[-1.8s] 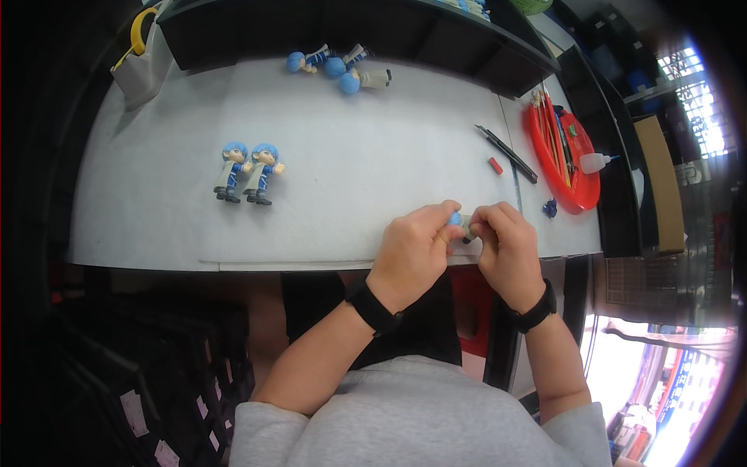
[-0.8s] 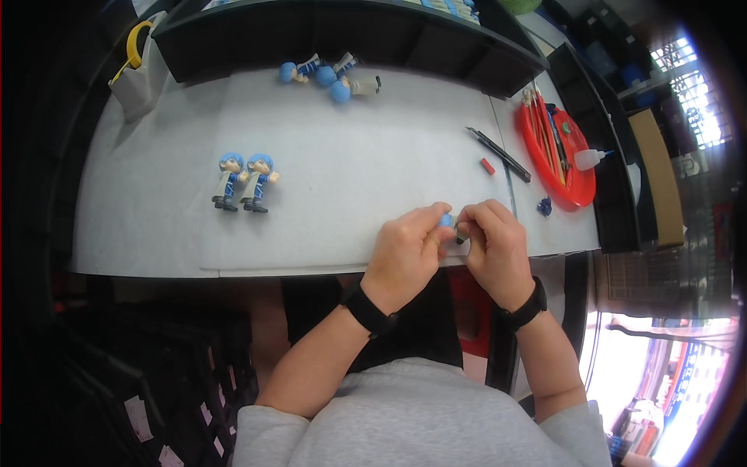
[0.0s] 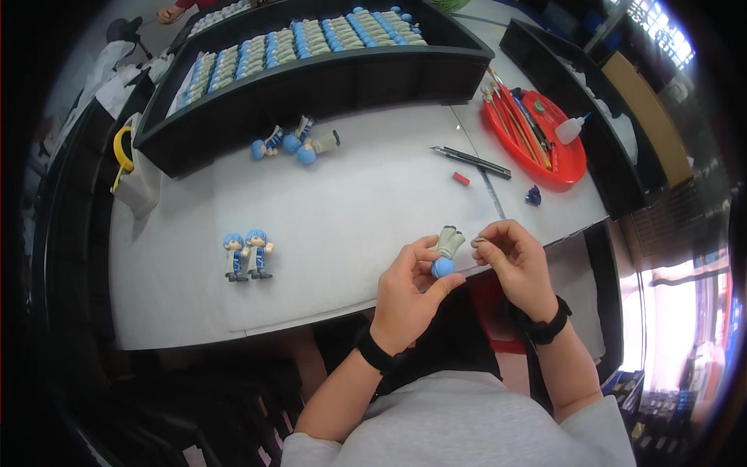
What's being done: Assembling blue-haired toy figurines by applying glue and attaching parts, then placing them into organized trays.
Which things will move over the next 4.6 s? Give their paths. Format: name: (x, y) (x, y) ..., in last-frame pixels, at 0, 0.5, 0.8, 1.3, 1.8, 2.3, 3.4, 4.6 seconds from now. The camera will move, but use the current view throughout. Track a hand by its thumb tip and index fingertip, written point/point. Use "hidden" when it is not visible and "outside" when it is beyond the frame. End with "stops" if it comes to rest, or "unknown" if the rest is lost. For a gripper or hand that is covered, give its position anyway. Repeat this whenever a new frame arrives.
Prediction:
blue-haired figurine: (447, 250) (456, 256) (459, 257) (462, 257) (464, 257) (464, 256) (462, 256) (443, 247)
red and gray sanding block: (477, 243) (479, 242) (475, 242) (475, 245) (474, 249) (472, 245) (469, 236) (442, 190)
black pen-shaped craft knife: (473, 161) (473, 161) (473, 161) (473, 161) (473, 161) (473, 161) (473, 161) (454, 156)
left hand: (457, 279)/(442, 256) (472, 283)/(453, 263) (469, 281)/(454, 257) (476, 283)/(461, 261) (477, 278)/(463, 265) (477, 279)/(463, 265) (476, 278)/(460, 266) (453, 268)/(438, 252)
right hand: (483, 249)/(483, 238) (476, 255)/(482, 228) (475, 254)/(476, 228) (479, 244)/(477, 232) (475, 249)/(475, 239) (474, 248)/(486, 226) (474, 242)/(487, 217) (463, 151)/(457, 138)

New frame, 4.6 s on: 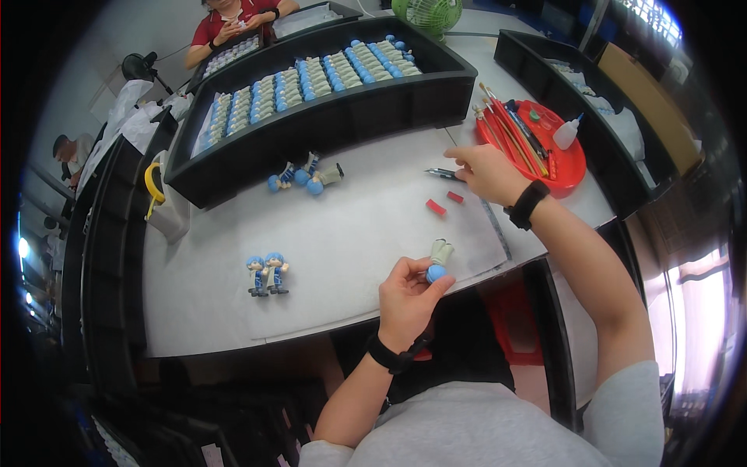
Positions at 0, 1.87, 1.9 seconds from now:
black pen-shaped craft knife: (449, 175) (500, 244) (500, 244)
right hand: (456, 170)/(450, 158) (471, 263)/(482, 248) (470, 263)/(482, 248)

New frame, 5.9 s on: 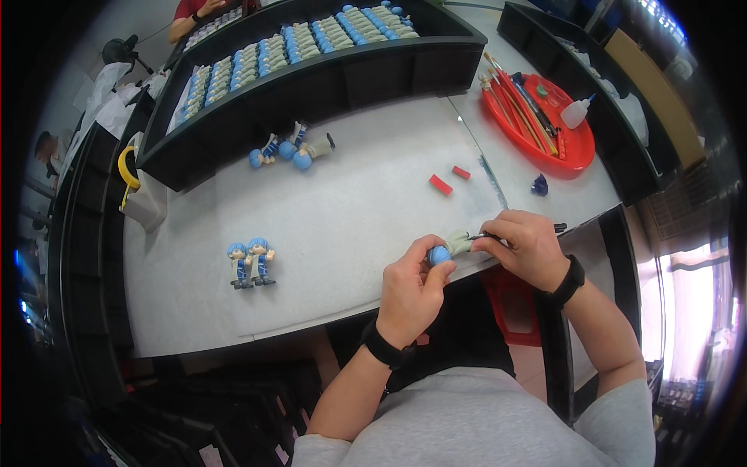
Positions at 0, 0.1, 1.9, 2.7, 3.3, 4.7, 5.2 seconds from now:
red and gray sanding block: (440, 184) (440, 184) (440, 184) (440, 184) (454, 204) (458, 197) (458, 197)
black pen-shaped craft knife: (511, 232) (511, 232) (509, 230) (451, 138) (467, 153) stops
right hand: (479, 246)/(491, 235) (478, 245)/(490, 234) (478, 246)/(489, 234) (454, 147)/(443, 135) (469, 212)/(464, 205) (474, 194)/(464, 184) (484, 254)/(461, 243)

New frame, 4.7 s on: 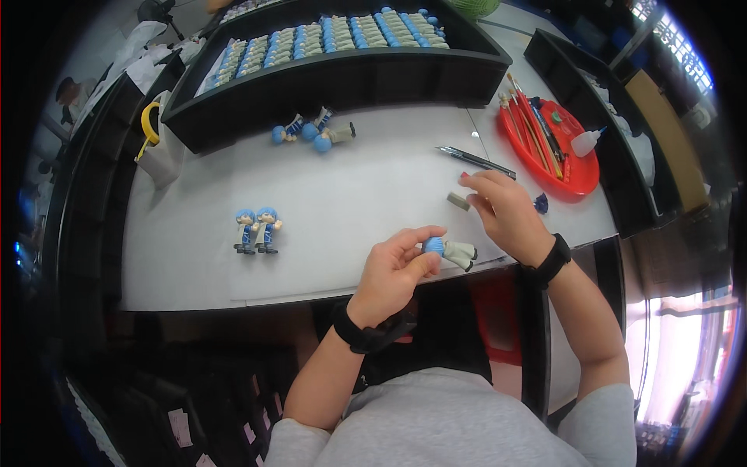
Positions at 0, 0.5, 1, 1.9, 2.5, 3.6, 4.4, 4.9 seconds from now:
blue-haired figurine: (449, 251) (456, 253) (463, 252) (463, 252) (470, 248) (464, 245) (248, 223) (251, 217)
left hand: (436, 259)/(441, 232) (438, 253)/(434, 226) (445, 248)/(446, 226) (442, 248)/(444, 228) (437, 247)/(433, 214) (441, 242)/(441, 219) (296, 229)/(270, 191) (313, 234)/(295, 203)
right hand: (478, 199)/(470, 189) (479, 256)/(459, 244) (477, 264)/(456, 252) (477, 264)/(457, 253) (466, 276)/(486, 238) (459, 277)/(476, 245) (404, 250)/(406, 233) (409, 250)/(410, 237)

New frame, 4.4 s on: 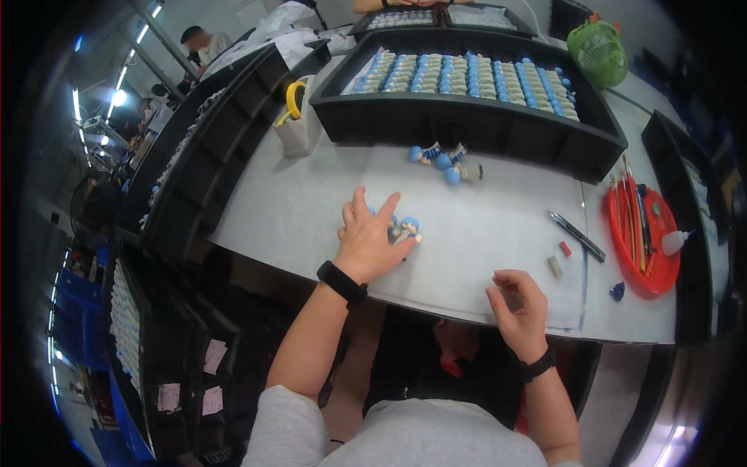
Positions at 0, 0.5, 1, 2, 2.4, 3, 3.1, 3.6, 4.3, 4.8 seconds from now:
blue-haired figurine: (463, 174) (463, 174) (463, 174) (492, 269) (493, 270) (493, 272) (493, 273) (498, 273) (495, 274) (490, 275)
left hand: (408, 240)/(396, 199) (420, 250)/(413, 218) (439, 205)/(425, 174) (476, 260)/(482, 243) (478, 260)/(485, 246) (475, 262)/(483, 248) (475, 262)/(483, 249) (480, 261)/(488, 249) (480, 263)/(487, 246) (473, 265)/(486, 247)
right hand: (492, 292)/(500, 278) (496, 293)/(501, 283) (496, 293)/(501, 282) (494, 300)/(505, 280) (495, 301)/(506, 281) (494, 301)/(509, 275) (494, 301)/(509, 275) (497, 302)/(513, 275) (514, 286)/(510, 268) (494, 296)/(510, 268)

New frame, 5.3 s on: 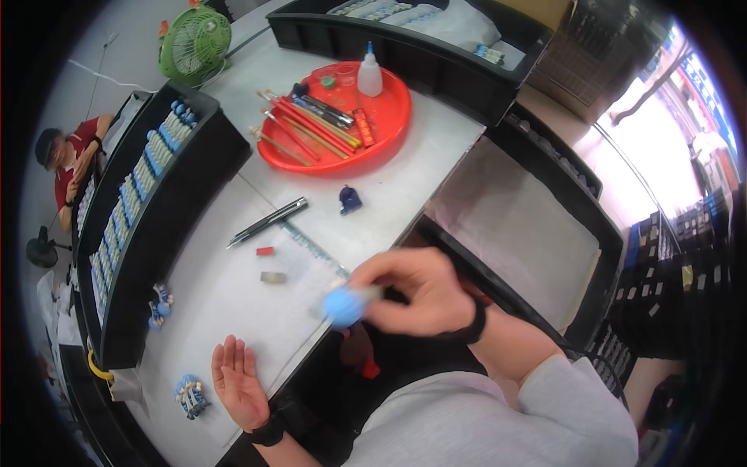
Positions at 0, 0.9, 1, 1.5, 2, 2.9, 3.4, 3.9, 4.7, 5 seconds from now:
blue-haired figurine: (155, 318) (155, 318) (155, 318) (155, 318) (155, 327) (253, 335) (204, 376) (206, 391) stops
blue-haired figurine: (162, 300) (162, 300) (162, 300) (162, 300) (162, 300) (162, 300) (162, 300) (166, 300) (251, 334) (251, 337)
left hand: (222, 369)/(219, 345) (233, 367)/(226, 353) (258, 347)/(254, 335) (199, 329)/(192, 318) (159, 335)/(150, 330) (244, 337)/(247, 315) (218, 374)/(198, 364) (176, 306)/(164, 314) (234, 344)/(236, 317) (235, 343)/(238, 324)
right hand: (370, 305)/(362, 283) (423, 219)/(436, 222) (441, 217)/(451, 215) (447, 213)/(445, 206) (462, 192)/(459, 183) (277, 332)/(260, 306) (281, 338)/(265, 313) (280, 340)/(266, 317) (278, 345)/(268, 318) (280, 351)/(270, 325)

